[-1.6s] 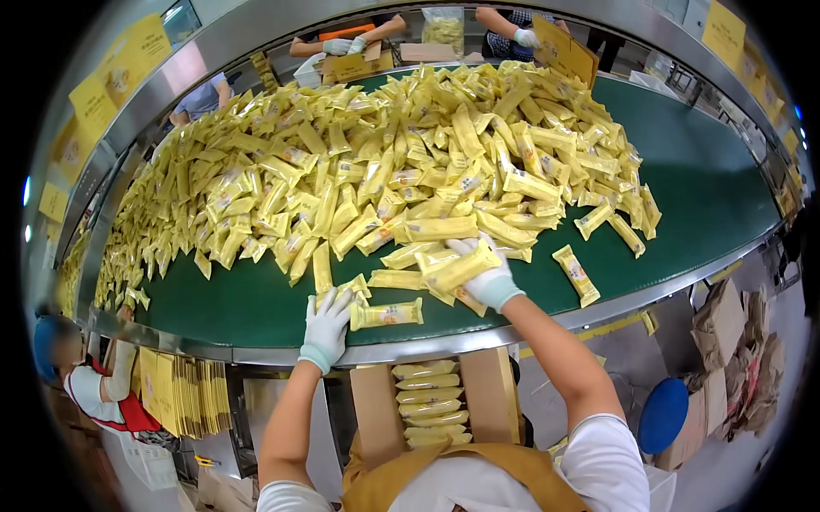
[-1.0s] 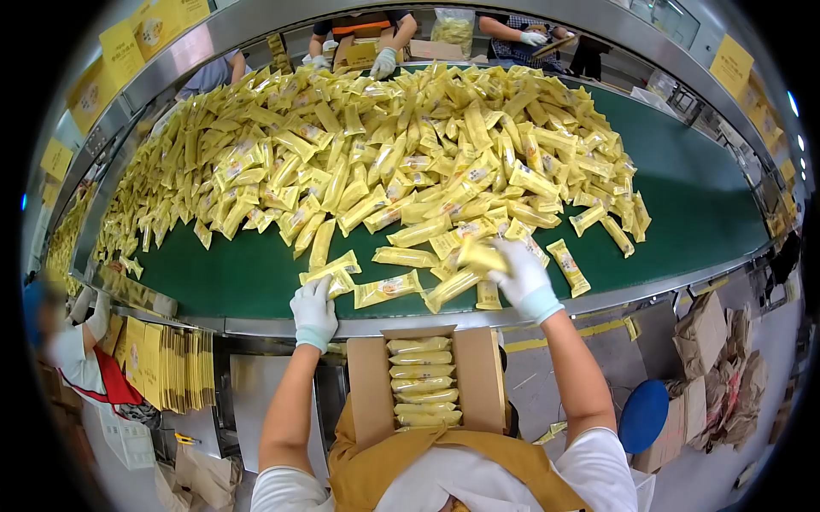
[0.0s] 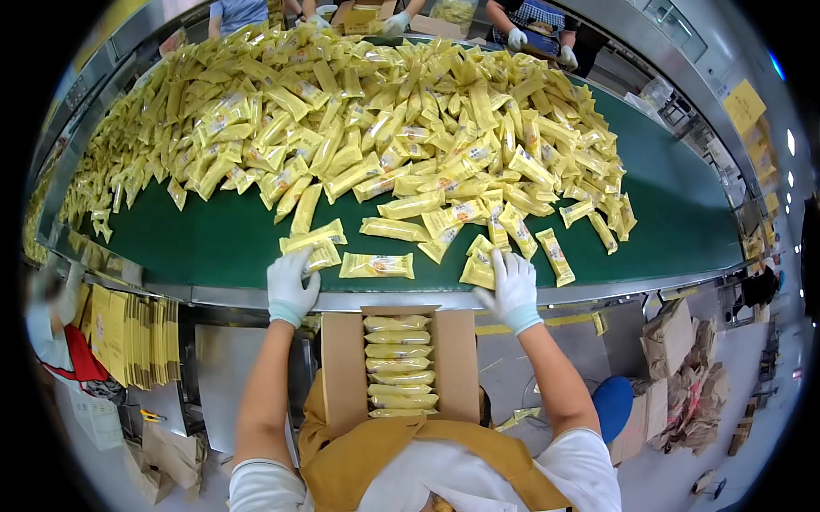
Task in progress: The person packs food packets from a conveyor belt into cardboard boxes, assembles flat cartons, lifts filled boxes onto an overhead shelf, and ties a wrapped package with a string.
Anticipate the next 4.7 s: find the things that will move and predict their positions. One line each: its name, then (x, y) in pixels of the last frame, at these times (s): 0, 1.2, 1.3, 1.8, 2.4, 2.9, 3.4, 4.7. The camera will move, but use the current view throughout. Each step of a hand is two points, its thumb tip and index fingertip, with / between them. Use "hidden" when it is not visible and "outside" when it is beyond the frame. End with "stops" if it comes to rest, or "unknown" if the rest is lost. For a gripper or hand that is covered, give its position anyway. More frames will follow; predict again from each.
yellow cardboard box: (400, 367) (400, 367) (400, 367) (400, 367) (400, 367) (384, 358) (393, 345) hidden
bunch of yellow food packets: (482, 264) (548, 269) (550, 268) (510, 313) (369, 392) (380, 399) (382, 382) hidden
left hand: (313, 275)/(311, 248) (308, 277)/(307, 251) (308, 278)/(307, 252) (306, 277)/(304, 254) (301, 275)/(295, 250) (299, 280)/(282, 249) (329, 380)/(319, 353) outside
right hand: (481, 288)/(498, 249) (537, 289)/(569, 252) (538, 288)/(574, 248) (543, 278)/(502, 270) (375, 419)/(354, 363) (389, 316)/(413, 290) (454, 334)/(456, 317) outside

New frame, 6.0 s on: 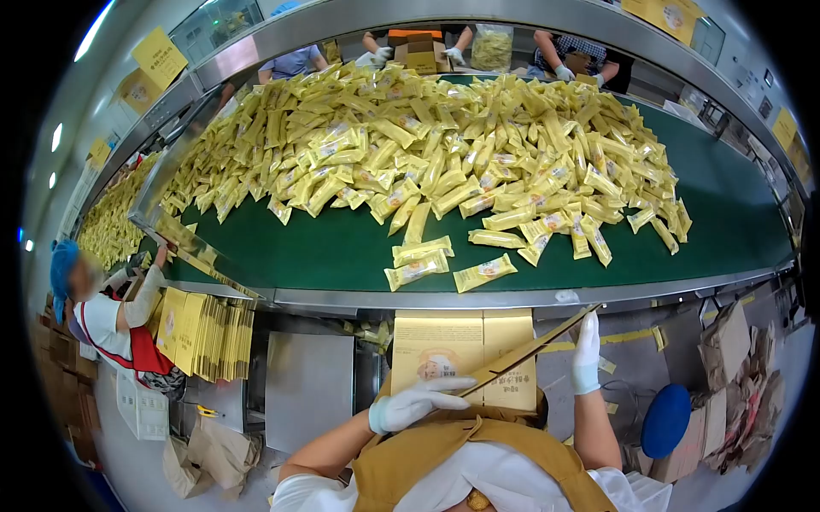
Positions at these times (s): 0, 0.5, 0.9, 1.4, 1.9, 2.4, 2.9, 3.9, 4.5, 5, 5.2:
yellow cardboard box: (512, 362) (519, 357) (469, 360) (474, 363) (462, 328) (459, 354) (443, 360) (430, 364) stops
bunch of yellow food packets: hidden hidden hidden hidden hidden hidden hidden (408, 254) (392, 247) (447, 241) (459, 249)
bunch of yellow food packets: hidden hidden hidden hidden hidden hidden hidden (488, 241) (491, 261) (487, 269) (480, 252)
left hand: (430, 405)/(467, 407) (449, 429)/(475, 412) (450, 393)/(442, 387) (468, 390)/(477, 338) (425, 338)/(405, 266) (423, 355)/(420, 345) (398, 352)/(395, 361) (413, 273)/(406, 237) (386, 260)/(388, 238) (436, 252)/(441, 229) (444, 258)/(455, 240)
right hand: (591, 320)/(587, 306) (563, 330)/(569, 302) (481, 392)/(500, 361) (488, 371)/(523, 318) (539, 329)/(539, 318) (493, 351)/(507, 303) (495, 345)/(507, 316) (467, 245)/(487, 225) (506, 257)/(490, 238) (498, 278)/(495, 260) (485, 268)/(489, 246)

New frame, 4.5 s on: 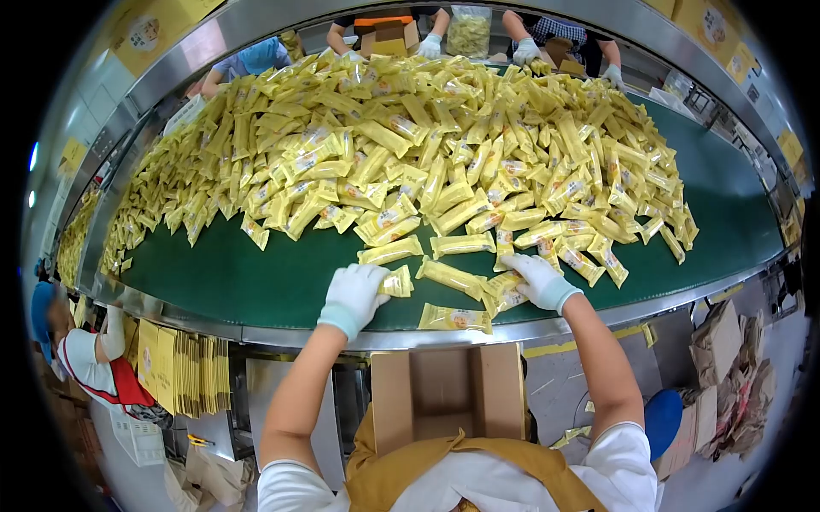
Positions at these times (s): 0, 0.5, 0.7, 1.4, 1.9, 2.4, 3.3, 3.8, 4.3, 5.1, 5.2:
bunch of yellow food packets: (392, 283) (457, 274) (469, 280) (396, 290) (398, 296) (387, 266) (380, 278) (344, 342) (426, 380) (401, 371) (401, 371)
bunch of yellow food packets: (505, 292) (500, 301) (499, 292) (456, 298) (454, 302) (446, 245) (450, 269) (405, 415) (405, 431) (405, 413) (405, 413)
left hand: (385, 299)/(386, 273) (445, 288)/(449, 260) (452, 292)/(463, 269) (402, 319)/(396, 274) (401, 326)/(385, 271) (384, 296)/(376, 249) (387, 305)/(362, 251) (308, 375)/(351, 312) (424, 405)/(423, 355) (413, 252)/(402, 203) (423, 238)/(407, 189)
right hand: (521, 286)/(503, 266) (513, 311)/(509, 290) (505, 310)/(508, 284) (469, 315)/(457, 278) (460, 331)/(461, 273) (445, 270)/(458, 229) (439, 294)/(470, 249) (421, 423)/(390, 386) (416, 435)/(402, 411) (527, 229)/(542, 211) (514, 219)/(530, 201)

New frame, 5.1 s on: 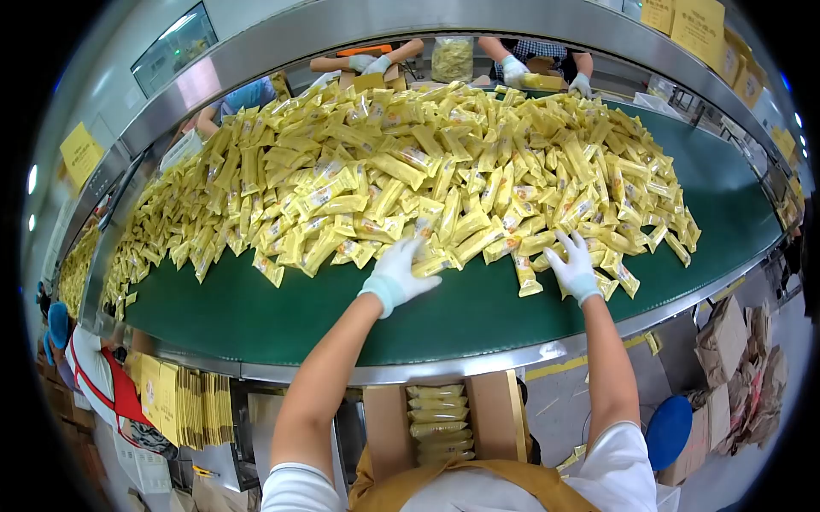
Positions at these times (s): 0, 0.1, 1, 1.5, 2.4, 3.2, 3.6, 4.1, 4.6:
bunch of yellow food packets: hidden (433, 251) (363, 310) (390, 317) (429, 304) (397, 327) (361, 326) (401, 256) (420, 305)
bunch of yellow food packets: hidden hidden (489, 301) (462, 290) (478, 305) (474, 333) (383, 286) (413, 341) (459, 318)
left hand: (438, 284)/(423, 235) (445, 269)/(425, 220) (363, 323)/(351, 303) (394, 343)/(377, 319) (425, 335)/(414, 302) (394, 358)/(385, 303) (364, 356)/(340, 315) (404, 278)/(404, 270) (409, 335)/(402, 290)
right hand: (544, 252)/(556, 233) (530, 243)/(543, 224) (482, 334)/(480, 292) (468, 309)/(468, 276) (499, 308)/(486, 300) (477, 359)/(482, 310) (382, 321)/(395, 286) (419, 367)/(417, 333) (458, 347)/(456, 308)

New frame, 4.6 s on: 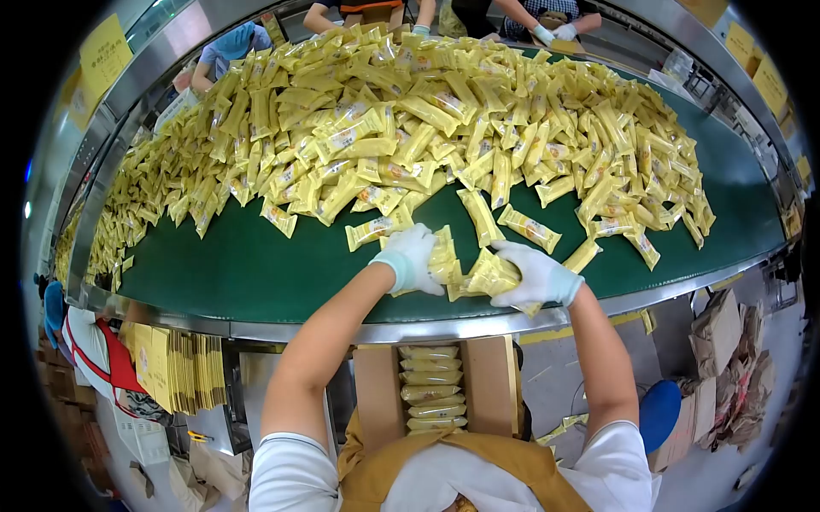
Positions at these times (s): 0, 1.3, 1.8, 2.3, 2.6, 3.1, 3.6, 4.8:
bunch of yellow food packets: (442, 260) (339, 286) (433, 362) (418, 364) (407, 362) stops
bunch of yellow food packets: (491, 275) (420, 397) (411, 416) (417, 413) stops
bunch of yellow food packets: hidden hidden hidden hidden (535, 232) (484, 252) (476, 248) (432, 260)
left hand: (438, 292)/(430, 242) (344, 343)/(305, 259) (427, 399)/(428, 350) (397, 394)/(423, 363) (393, 241)/(380, 206) (383, 320)/(391, 278) (317, 299)/(301, 283) (308, 298)/(300, 287)
right hand: (496, 306)/(492, 264) (444, 417)/(412, 366) (414, 448)/(404, 407) (460, 356)/(459, 347) (530, 228)/(555, 213) (455, 302)/(454, 257) (502, 264)/(489, 237) (432, 287)/(454, 241)

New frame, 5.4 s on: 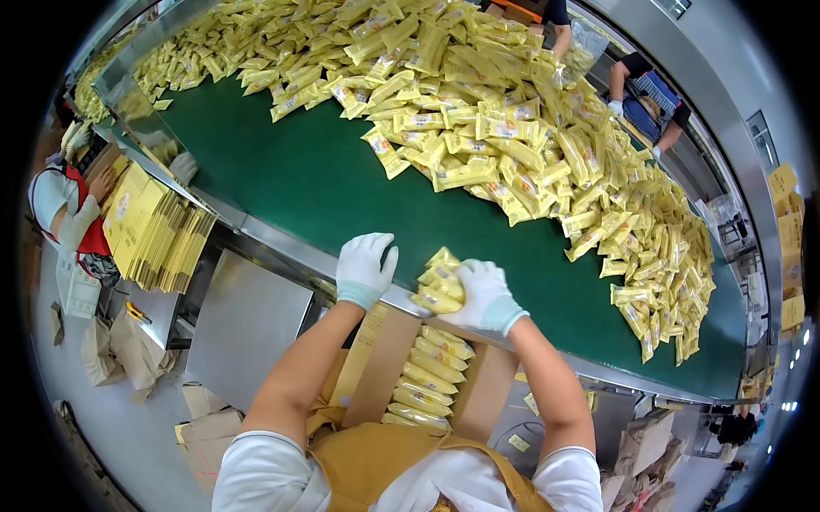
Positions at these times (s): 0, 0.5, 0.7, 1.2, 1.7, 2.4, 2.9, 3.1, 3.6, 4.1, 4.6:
yellow cardboard box: (429, 376) (429, 376) (429, 376) (429, 376) (423, 366) (447, 324) (459, 48) outside hidden hidden hidden
flat yellow carton: (359, 352) (359, 352) (359, 352) (359, 352) (359, 352) (359, 352) (359, 352) (359, 352) (359, 352) (402, 364) (389, 376)
bunch of yellow food packets: (441, 352) (441, 352) (441, 352) (441, 352) (441, 352) (482, 315) (537, 28) hidden hidden hidden hidden
bunch of yellow food packets: (439, 283) (495, 279) (484, 330) (397, 400) (410, 409) (424, 359) outside hidden hidden hidden hidden
left hand: (393, 250)/(389, 238) (389, 248)/(388, 239) (386, 248)/(387, 240) (385, 248)/(386, 240) (384, 249)/(383, 241) (394, 387)/(399, 339) (391, 62)/(359, 23) unknown
right hand: (440, 317)/(458, 277) (489, 309)/(523, 250) (482, 363)/(519, 287) (399, 425)/(404, 368) (472, 329)/(510, 306) (529, 347)/(532, 341) (672, 153)/(636, 100) unknown

